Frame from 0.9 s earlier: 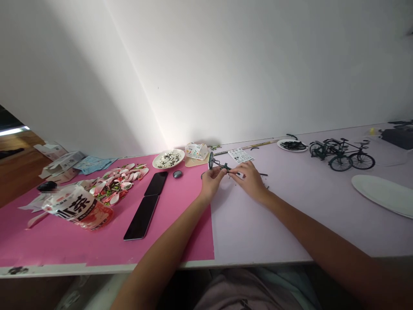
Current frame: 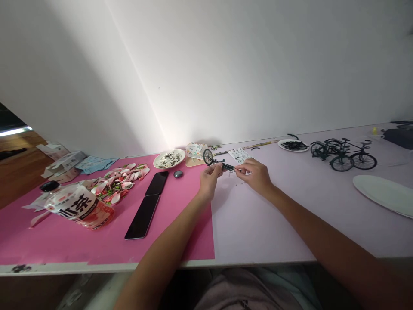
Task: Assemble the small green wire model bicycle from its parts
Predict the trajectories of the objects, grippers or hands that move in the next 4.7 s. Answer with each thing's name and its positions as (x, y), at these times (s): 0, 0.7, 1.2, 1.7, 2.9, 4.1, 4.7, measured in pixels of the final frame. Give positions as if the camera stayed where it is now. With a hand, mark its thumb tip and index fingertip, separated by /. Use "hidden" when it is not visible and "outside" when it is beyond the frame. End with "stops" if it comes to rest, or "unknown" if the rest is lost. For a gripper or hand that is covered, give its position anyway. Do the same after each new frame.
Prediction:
green model bicycle frame with front wheel: (218, 163) (200, 158) (203, 160) (203, 161) (217, 166) stops
small black model bicycle wheel: hidden (209, 177) (209, 177) (216, 178) (230, 169) (229, 171) (231, 173)
left hand: (222, 163)/(222, 166) (204, 157)/(205, 160) (209, 161)/(207, 163) (210, 160)/(207, 164) (222, 165)/(219, 168) (222, 167)/(219, 169) (224, 168)/(221, 170)
right hand: (237, 169)/(236, 173) (222, 184)/(217, 180) (211, 197)/(206, 181) (221, 186)/(214, 184) (233, 170)/(231, 171) (226, 183)/(224, 168) (226, 179)/(226, 170)

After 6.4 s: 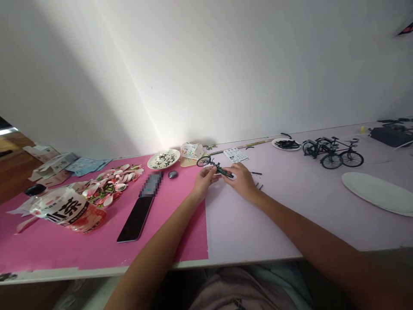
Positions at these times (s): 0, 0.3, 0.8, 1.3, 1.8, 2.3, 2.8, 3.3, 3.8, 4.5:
small black model bicycle wheel: (226, 174) (229, 169) (218, 173) (219, 175) stops
thin metal axle pin: hidden hidden hidden (238, 181) (238, 181) (238, 181) hidden hidden hidden (225, 174)
left hand: (217, 167)/(216, 169) (222, 167)/(226, 172) (216, 166)/(219, 173) (219, 168)/(220, 175) (219, 169)/(221, 176) (220, 169)/(222, 176) (220, 169)/(221, 177) (220, 169)/(221, 177) (218, 169)/(220, 178) (223, 173)/(223, 182)
right hand: (224, 174)/(219, 171) (228, 171)/(222, 167) (218, 182)/(214, 168) (250, 167)/(249, 168) (255, 194)/(254, 181) (258, 191)/(257, 179) (231, 183)/(230, 187) (230, 184)/(229, 188) (238, 182)/(229, 185) (226, 173)/(227, 177)

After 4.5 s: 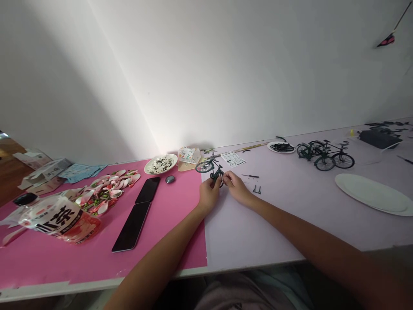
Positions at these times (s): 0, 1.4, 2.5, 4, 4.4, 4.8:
right hand: (224, 177)/(225, 180) (221, 180)/(221, 182) (222, 179)/(218, 181) (222, 183)/(229, 188) (222, 184)/(230, 189) (222, 184)/(230, 191)

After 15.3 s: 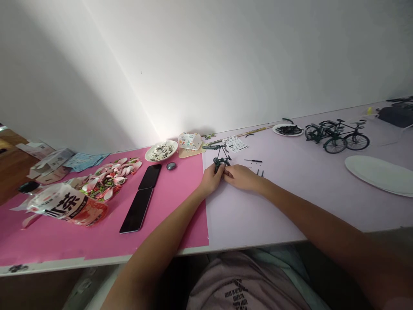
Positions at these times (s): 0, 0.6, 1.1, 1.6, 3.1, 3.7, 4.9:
right hand: (224, 175)/(226, 180) (224, 170)/(228, 174) (225, 172)/(228, 172) (224, 169)/(226, 170) (223, 165)/(225, 168) (224, 166)/(225, 168) (223, 170)/(228, 174)

